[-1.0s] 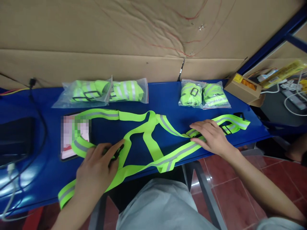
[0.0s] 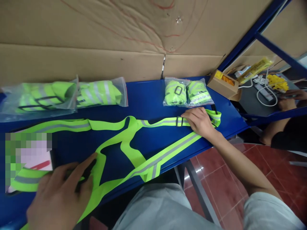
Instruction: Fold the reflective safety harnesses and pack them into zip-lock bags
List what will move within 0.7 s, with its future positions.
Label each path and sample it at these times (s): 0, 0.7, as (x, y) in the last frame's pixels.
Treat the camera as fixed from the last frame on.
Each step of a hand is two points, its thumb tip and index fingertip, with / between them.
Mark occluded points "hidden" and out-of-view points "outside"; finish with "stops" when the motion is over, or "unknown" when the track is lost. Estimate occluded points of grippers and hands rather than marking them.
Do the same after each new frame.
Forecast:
right hand: (187, 118)/(182, 117) (193, 109)/(192, 111)

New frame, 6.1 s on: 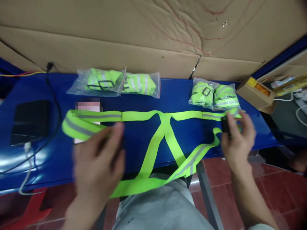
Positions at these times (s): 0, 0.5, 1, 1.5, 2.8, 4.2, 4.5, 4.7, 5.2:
neon green reflective safety harness: (164, 131) (168, 145) (168, 147) (168, 144) (168, 121) (145, 118) (139, 114) (138, 111) (133, 110)
right hand: (226, 131)/(230, 114) (178, 132)/(169, 120) (176, 137)/(165, 126) (177, 163)/(170, 114) (172, 88)/(167, 90) (164, 125)/(164, 124) (162, 133)/(159, 132) (160, 134)/(168, 130) (159, 151)/(155, 130)

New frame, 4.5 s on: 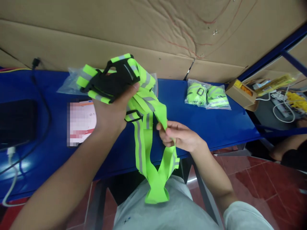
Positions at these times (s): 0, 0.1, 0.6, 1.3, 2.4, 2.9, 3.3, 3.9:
neon green reflective safety harness: (141, 112) (140, 109) (135, 108) (154, 116) (150, 122) (156, 110) (156, 116) (150, 114)
left hand: (140, 84)/(123, 77) (135, 81)/(115, 72) (130, 79)/(111, 71) (164, 89)/(151, 74) (160, 108)/(158, 100) (171, 117)/(171, 109) (173, 119)/(170, 114) (164, 112)/(171, 112)
right hand: (165, 129)/(160, 129) (162, 130)/(168, 127) (160, 148)/(157, 127) (186, 114)/(190, 76) (143, 110)/(131, 81) (146, 77)/(148, 73) (139, 73)/(147, 76) (161, 93)/(135, 94)

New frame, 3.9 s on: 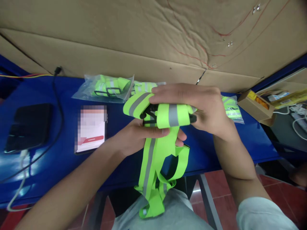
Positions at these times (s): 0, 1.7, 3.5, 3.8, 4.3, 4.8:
neon green reflective safety harness: (161, 134) (151, 118) hidden (108, 49) (135, 91) (142, 108)
left hand: (176, 131)/(183, 131) (156, 90)/(159, 83) unknown
right hand: (174, 111)/(147, 113) (164, 105)/(144, 95) (172, 116)/(171, 112) (150, 147)/(150, 122) (174, 131)/(171, 97) (163, 117)/(164, 114)

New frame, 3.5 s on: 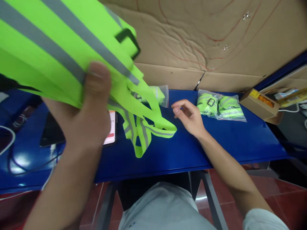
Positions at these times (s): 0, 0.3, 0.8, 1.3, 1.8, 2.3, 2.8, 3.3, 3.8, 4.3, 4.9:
neon green reflective safety harness: hidden (121, 65) (139, 92) (145, 107) (144, 107) (160, 113) (162, 122) (167, 122) (172, 125) (161, 119) (172, 128)
right hand: (171, 114)/(171, 111) (152, 140)/(153, 120) (172, 125)/(170, 97) (163, 115)/(165, 112) (159, 122)/(167, 122) (175, 108)/(170, 91) (167, 112)/(162, 104) (179, 123)/(174, 101) (178, 122)/(178, 109) (174, 130)/(163, 123) (172, 135)/(170, 118)

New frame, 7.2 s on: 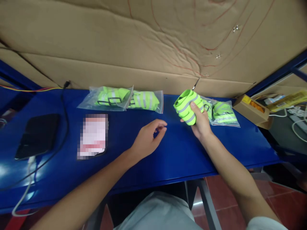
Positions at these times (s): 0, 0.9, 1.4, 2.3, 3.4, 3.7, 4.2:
neon green reflective safety harness: (188, 106) (183, 109) (199, 126) (186, 177) (185, 171) (180, 177) (180, 146)
clear empty zip-lock bag: (106, 98) (83, 68) (153, 139) (159, 145) (137, 159) (139, 153) (142, 138)
left hand: (164, 128)/(164, 123) (55, 56)/(48, 53) (175, 159)/(166, 161) (171, 146)/(163, 154) (160, 198)/(174, 150) (164, 183)/(169, 135) (168, 159)/(170, 127)
right hand: (190, 103)/(186, 103) (184, 107)/(182, 105) (202, 120)/(194, 120) (184, 189)/(179, 166) (188, 178)/(182, 161) (185, 191)/(173, 167) (176, 145)/(178, 142)

